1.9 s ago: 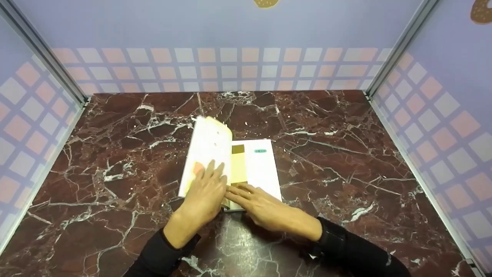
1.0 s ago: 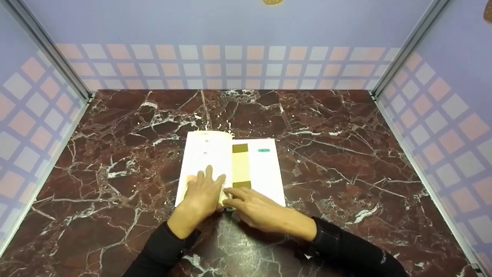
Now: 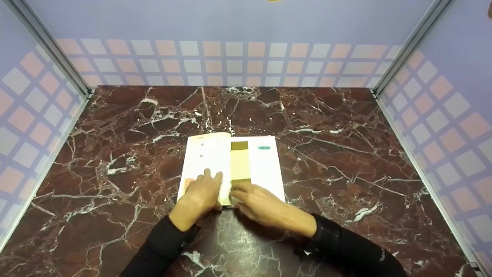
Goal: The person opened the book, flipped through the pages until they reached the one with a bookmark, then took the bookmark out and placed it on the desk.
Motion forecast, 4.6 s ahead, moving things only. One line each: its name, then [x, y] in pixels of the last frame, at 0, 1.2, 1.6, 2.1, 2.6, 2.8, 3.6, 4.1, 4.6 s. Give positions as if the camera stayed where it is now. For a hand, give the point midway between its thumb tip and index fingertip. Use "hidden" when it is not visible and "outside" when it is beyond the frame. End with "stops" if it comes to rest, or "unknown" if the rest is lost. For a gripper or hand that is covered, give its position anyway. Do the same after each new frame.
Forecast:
right hand: [229, 197] [257, 171] [258, 177] [255, 179] [251, 182] [250, 184] [247, 185] stops

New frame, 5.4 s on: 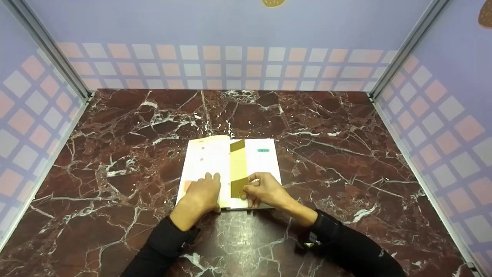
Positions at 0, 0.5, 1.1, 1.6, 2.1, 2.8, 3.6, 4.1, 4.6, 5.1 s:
yellow bookmark with olive ends: [239, 167] [240, 166] [243, 156] [253, 145] [267, 135] [300, 122] [314, 126] [308, 139] [302, 149] [302, 156]
right hand: [242, 184] [245, 184] [251, 176] [261, 166] [275, 158] [308, 143] [318, 147] [317, 154] [312, 159] [310, 168]

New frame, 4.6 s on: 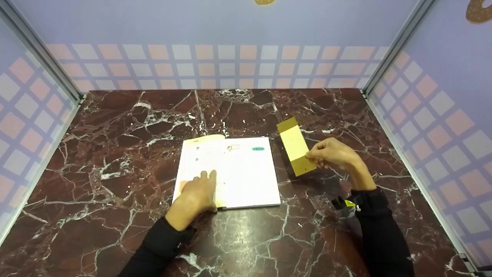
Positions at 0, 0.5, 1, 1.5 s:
yellow bookmark with olive ends: [296, 146] [297, 154] [294, 161] [293, 164]
right hand: [306, 156] [305, 165] [303, 171] [301, 173]

